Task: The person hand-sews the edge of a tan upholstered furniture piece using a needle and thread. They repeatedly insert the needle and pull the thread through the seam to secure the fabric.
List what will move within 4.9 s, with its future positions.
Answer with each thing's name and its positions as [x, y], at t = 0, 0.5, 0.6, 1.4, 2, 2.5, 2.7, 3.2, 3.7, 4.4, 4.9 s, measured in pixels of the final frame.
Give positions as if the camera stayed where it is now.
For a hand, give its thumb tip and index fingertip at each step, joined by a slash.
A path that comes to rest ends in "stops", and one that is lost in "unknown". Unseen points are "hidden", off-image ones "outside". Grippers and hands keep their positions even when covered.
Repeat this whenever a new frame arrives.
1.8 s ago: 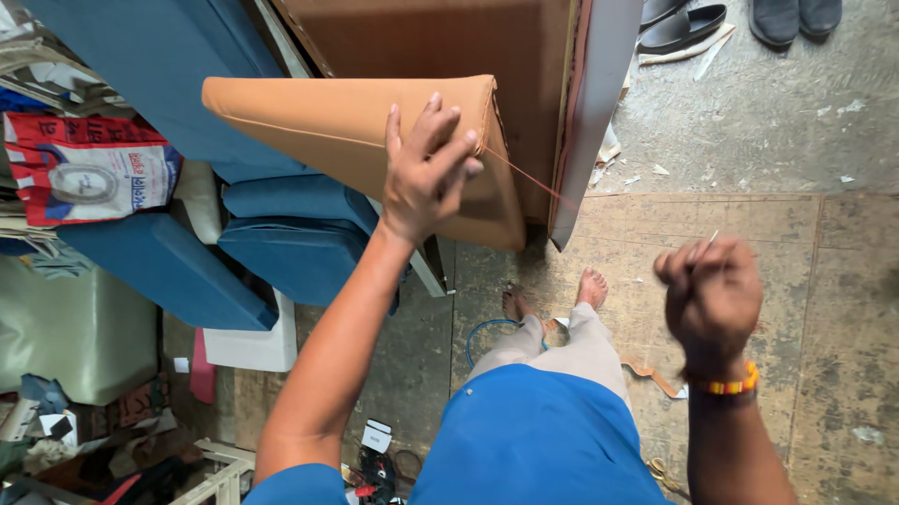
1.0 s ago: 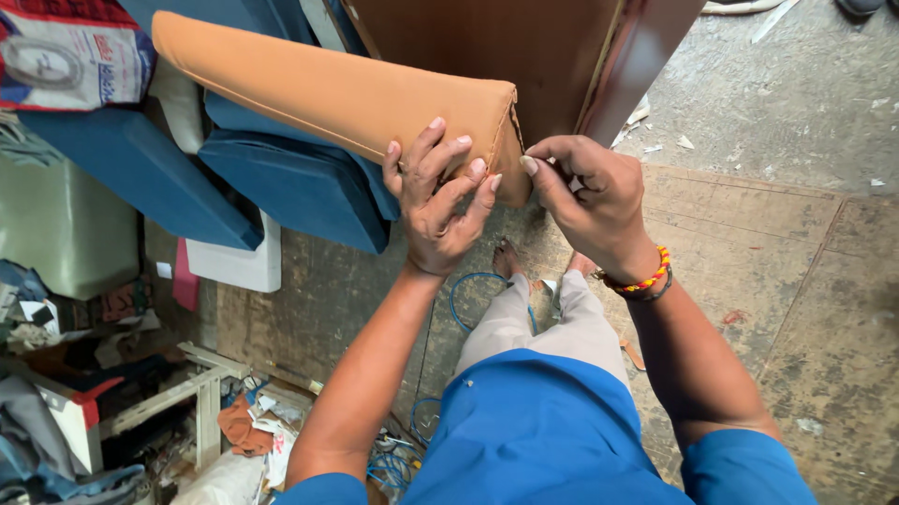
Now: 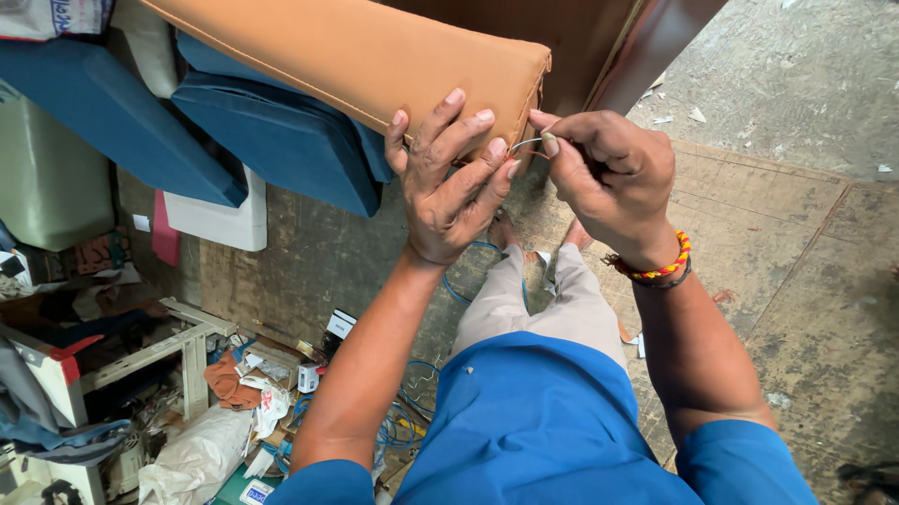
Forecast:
curved needle with orange thread: [525, 143] [526, 146] [527, 142] [527, 144] [526, 147] [530, 143] [527, 147] [530, 141] [534, 144] [529, 148] [514, 162]
left hand: [512, 168]/[506, 153] [514, 172]/[511, 155] [515, 172]/[515, 156] [513, 169]/[520, 154] [513, 169]/[517, 154] [517, 168]/[520, 155] [517, 168]/[521, 155] [519, 169]/[524, 154] [522, 165]/[527, 149] [523, 160]/[528, 142] [513, 163]/[517, 134]
right hand: [554, 134]/[554, 146] [557, 135]/[552, 134] [549, 139]/[543, 129] [541, 142]/[535, 135] [538, 142]/[533, 136] [545, 139]/[541, 136] [544, 141]/[538, 137] [536, 144]/[532, 143] [544, 144]/[544, 152] [560, 121]/[556, 128] [510, 176]/[514, 166]

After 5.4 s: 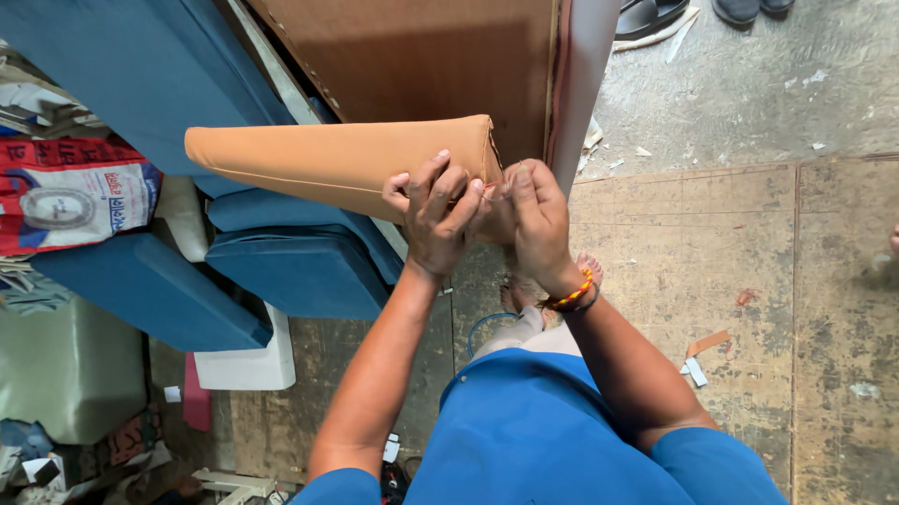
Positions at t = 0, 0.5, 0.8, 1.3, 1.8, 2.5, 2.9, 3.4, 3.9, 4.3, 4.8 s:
curved needle with orange thread: [503, 184] [456, 295] [369, 439] [425, 424] [525, 388] [491, 196] [490, 195] [490, 194] [490, 191] [488, 193] [488, 184]
left hand: [488, 197]/[482, 188] [483, 187]/[477, 182] [488, 190]/[477, 186] [497, 185]/[484, 190] [498, 215]/[498, 212] [487, 221]/[483, 225] [487, 219]/[483, 221] [488, 217]/[485, 219] [484, 217]/[486, 216] [485, 216]/[488, 217] [483, 208]/[486, 209]
right hand: [517, 177]/[504, 194] [456, 295]/[462, 309] [383, 448]/[392, 440] [435, 438]/[438, 433] [523, 401]/[516, 398] [510, 197]/[501, 191] [518, 193]/[506, 187] [516, 192]/[502, 187] [506, 187]/[499, 185] [497, 187]/[495, 188] [497, 176]/[496, 180]

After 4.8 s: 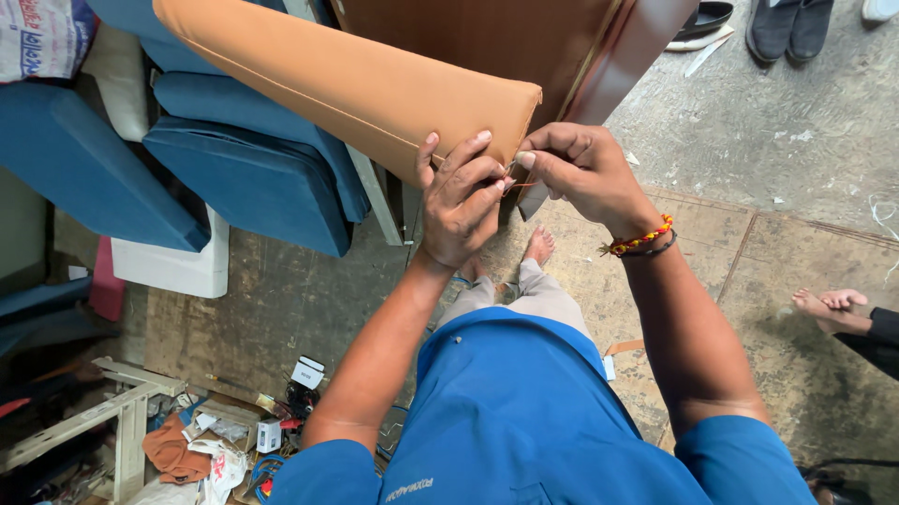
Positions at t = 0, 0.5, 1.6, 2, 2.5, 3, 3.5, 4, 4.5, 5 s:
curved needle with orange thread: [513, 164] [513, 164] [527, 146] [520, 144] [522, 143] [519, 159] [517, 167] [506, 176] [509, 174] [513, 173]
left hand: [500, 187]/[504, 190] [501, 187]/[502, 194] [504, 183]/[507, 187] [505, 177]/[504, 185] [506, 175]/[504, 185] [507, 170]/[508, 178] [505, 172]/[512, 175] [509, 174]/[500, 179] [503, 171]/[500, 177] [515, 173]/[508, 176]
right hand: [526, 159]/[521, 161] [523, 160]/[520, 159] [557, 135]/[542, 125] [549, 104]/[529, 121] [543, 95]/[530, 117] [534, 116]/[527, 132] [531, 137]/[540, 127] [502, 182]/[513, 165] [524, 186]/[515, 160] [520, 184]/[520, 184]

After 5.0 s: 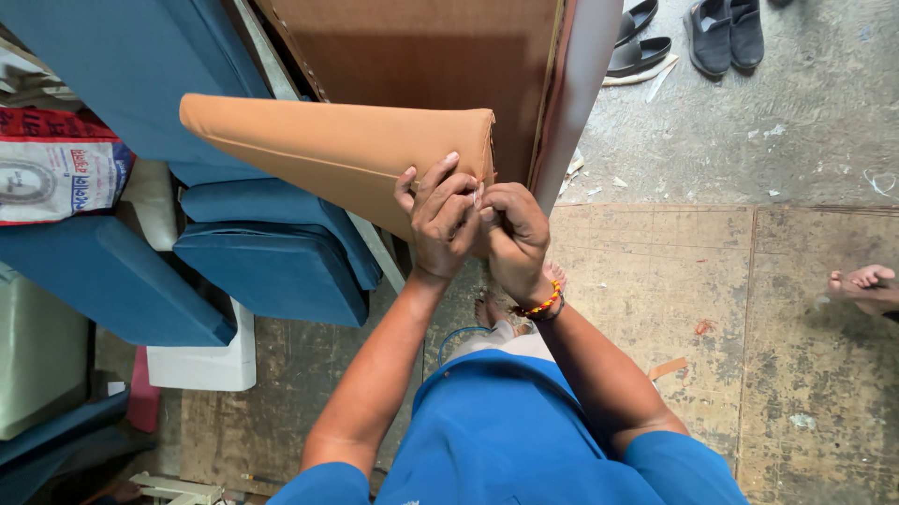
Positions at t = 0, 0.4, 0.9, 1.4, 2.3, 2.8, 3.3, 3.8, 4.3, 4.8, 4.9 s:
curved needle with orange thread: [478, 201] [547, 232] [474, 395] [526, 285] [572, 311] [528, 332] [550, 292] [493, 301] [507, 163] [480, 136] [479, 132]
left hand: [480, 201]/[475, 205] [479, 197]/[474, 204] [479, 188]/[470, 195] [472, 168]/[466, 164] [490, 184]/[490, 144] [507, 172]/[487, 142] [479, 192]/[473, 185] [465, 172]/[447, 169] [452, 160]/[447, 155] [457, 141]/[449, 136] [457, 140]/[450, 137]
right hand: [486, 209]/[485, 209] [554, 229]/[537, 240] [479, 409]/[477, 409] [512, 282]/[509, 284] [560, 322]/[561, 328] [519, 335]/[519, 327] [549, 307]/[530, 299] [510, 297]/[502, 322] [526, 171]/[519, 162] [497, 132]/[497, 135] [496, 130]/[497, 134]

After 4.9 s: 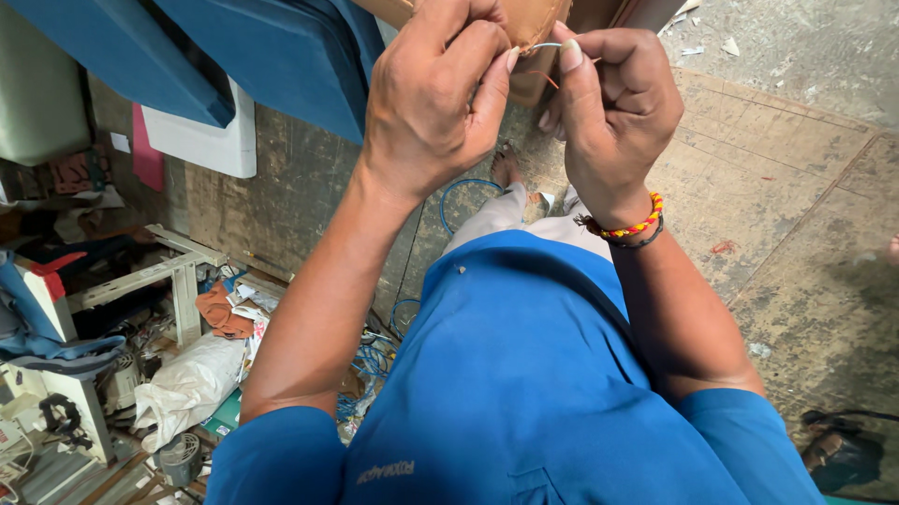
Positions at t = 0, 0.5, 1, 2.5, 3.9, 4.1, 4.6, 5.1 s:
curved needle with orange thread: [545, 45] [557, 51] [546, 70] [639, 77] outside [637, 302] [632, 504] [764, 419]
left hand: [504, 62]/[492, 58] [518, 69]/[511, 63] [513, 91]/[507, 83] [581, 101]/[594, 101] [724, 54]/[742, 38] [715, 54]/[723, 40] [737, 72]/[715, 37] [722, 16]/[714, 6]
right hand: [572, 52]/[571, 57] [583, 47]/[582, 51] [570, 57]/[563, 59] [707, 12]/[688, 16] outside [705, 369]/[601, 354] outside/[635, 503] [801, 502]/[722, 477]

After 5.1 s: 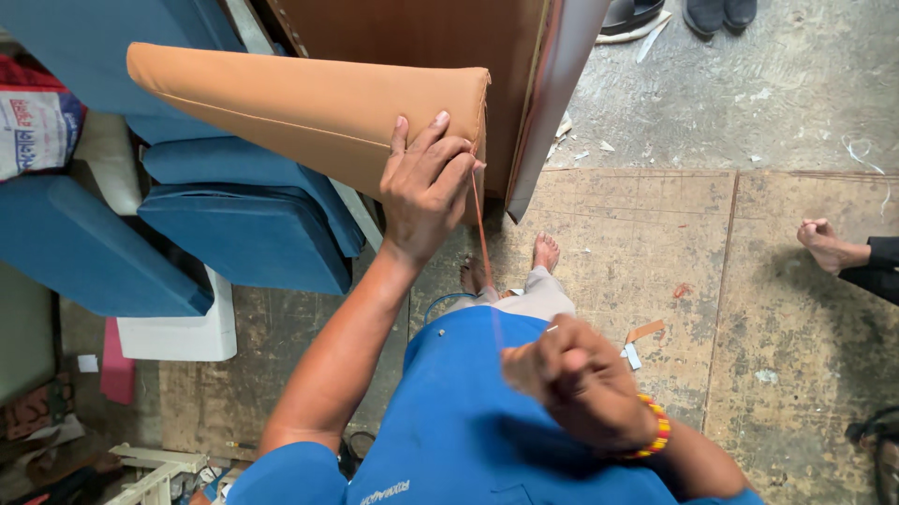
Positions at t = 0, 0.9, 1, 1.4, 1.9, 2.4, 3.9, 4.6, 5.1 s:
curved needle with orange thread: [551, 330] [624, 205] [619, 223] [590, 210] [475, 175] stops
left hand: [476, 162]/[469, 160] [488, 179]/[479, 171] [488, 175]/[481, 172] [482, 179]/[474, 185] [460, 188]/[458, 190] [460, 178]/[456, 178] [463, 170]/[458, 170] [462, 171]/[461, 170] [450, 185]/[460, 179]
right hand: [573, 360]/[553, 376] [623, 214]/[618, 215] [626, 242]/[614, 243] [606, 214]/[581, 208] [500, 168]/[495, 169] [494, 163]/[489, 167] [494, 151]/[491, 158] [490, 158]/[488, 157] [498, 133]/[494, 140]

